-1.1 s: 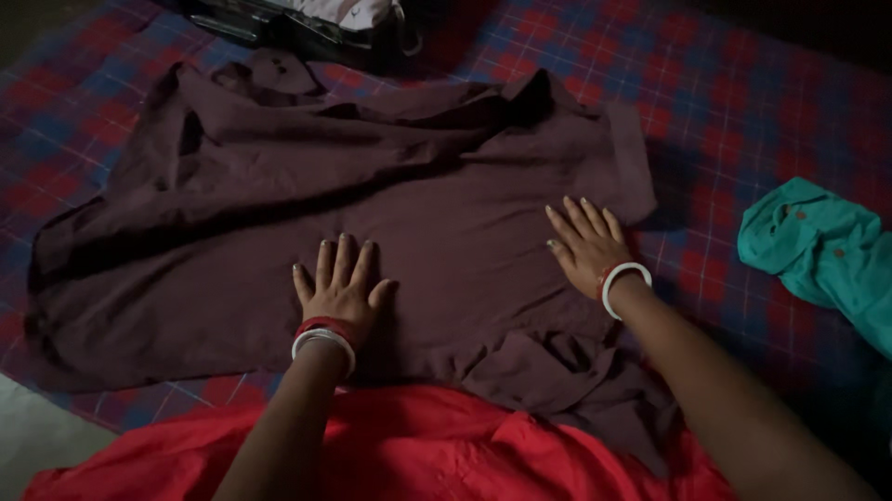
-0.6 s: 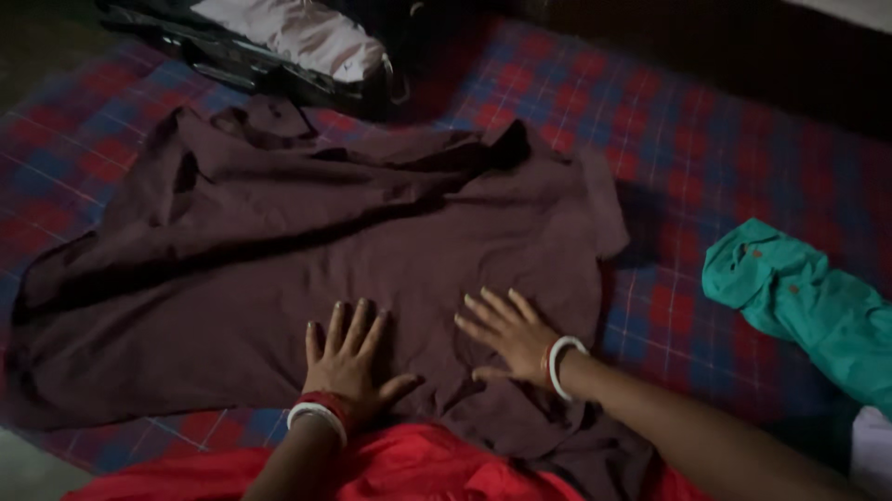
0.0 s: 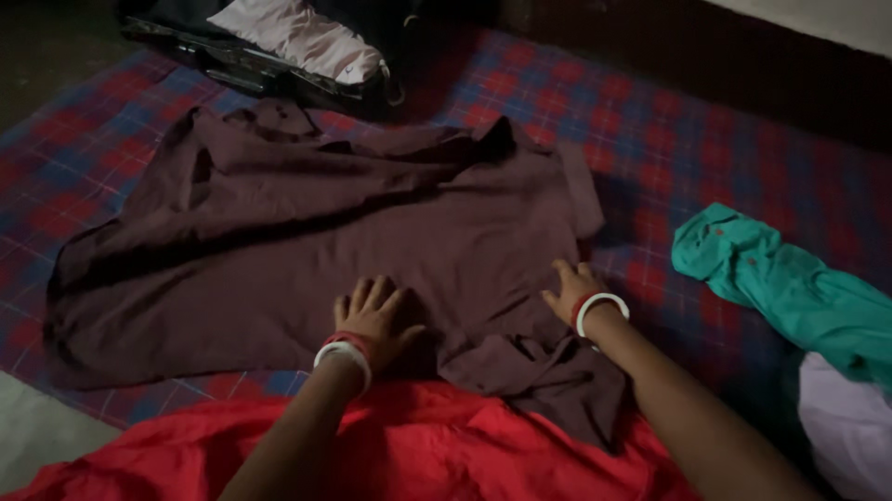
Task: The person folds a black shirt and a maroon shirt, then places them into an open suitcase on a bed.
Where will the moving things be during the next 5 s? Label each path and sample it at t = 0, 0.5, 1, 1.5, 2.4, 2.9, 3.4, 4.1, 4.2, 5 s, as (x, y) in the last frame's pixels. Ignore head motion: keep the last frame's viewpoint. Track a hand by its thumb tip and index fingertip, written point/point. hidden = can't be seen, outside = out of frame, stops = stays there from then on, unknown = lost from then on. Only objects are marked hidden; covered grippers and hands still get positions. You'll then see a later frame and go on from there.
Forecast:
left hand: (423, 329)/(404, 285) (461, 385)/(462, 351) (432, 381)/(470, 383) (448, 311)/(437, 273) (347, 286)/(334, 250) (335, 275)/(324, 242) (333, 282)/(323, 245) (270, 268)/(232, 243) (350, 269)/(326, 241) (436, 211)/(427, 187)
right hand: (543, 293)/(556, 259) (548, 303)/(542, 273) (559, 312)/(545, 296) (478, 303)/(478, 260) (396, 282)/(391, 254) (444, 239)/(451, 210) (457, 235)/(469, 208) (456, 234)/(467, 208) (457, 235)/(468, 208) (446, 246)/(446, 215)

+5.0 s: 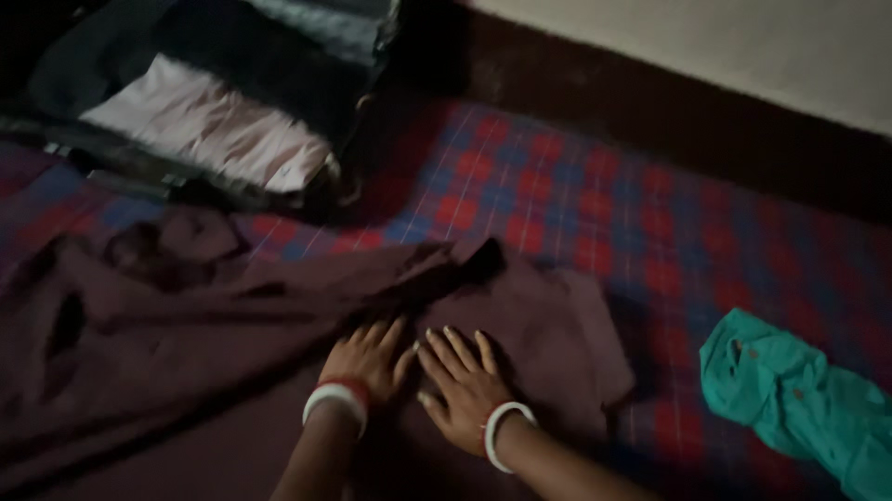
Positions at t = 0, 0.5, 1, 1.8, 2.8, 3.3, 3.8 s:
maroon shirt: (279, 397) (275, 388) (286, 365) (279, 370) (279, 370) (278, 377) (289, 372)
left hand: (413, 346)/(400, 308) (411, 350)/(397, 312) (410, 344)/(399, 290) (407, 346)/(388, 301) (451, 479)/(428, 415) outside (447, 461)/(437, 447)
right hand: (426, 398)/(425, 349) (443, 293)/(443, 255) (495, 203)/(519, 166) (472, 313)/(478, 274) outside outside outside/(542, 438)

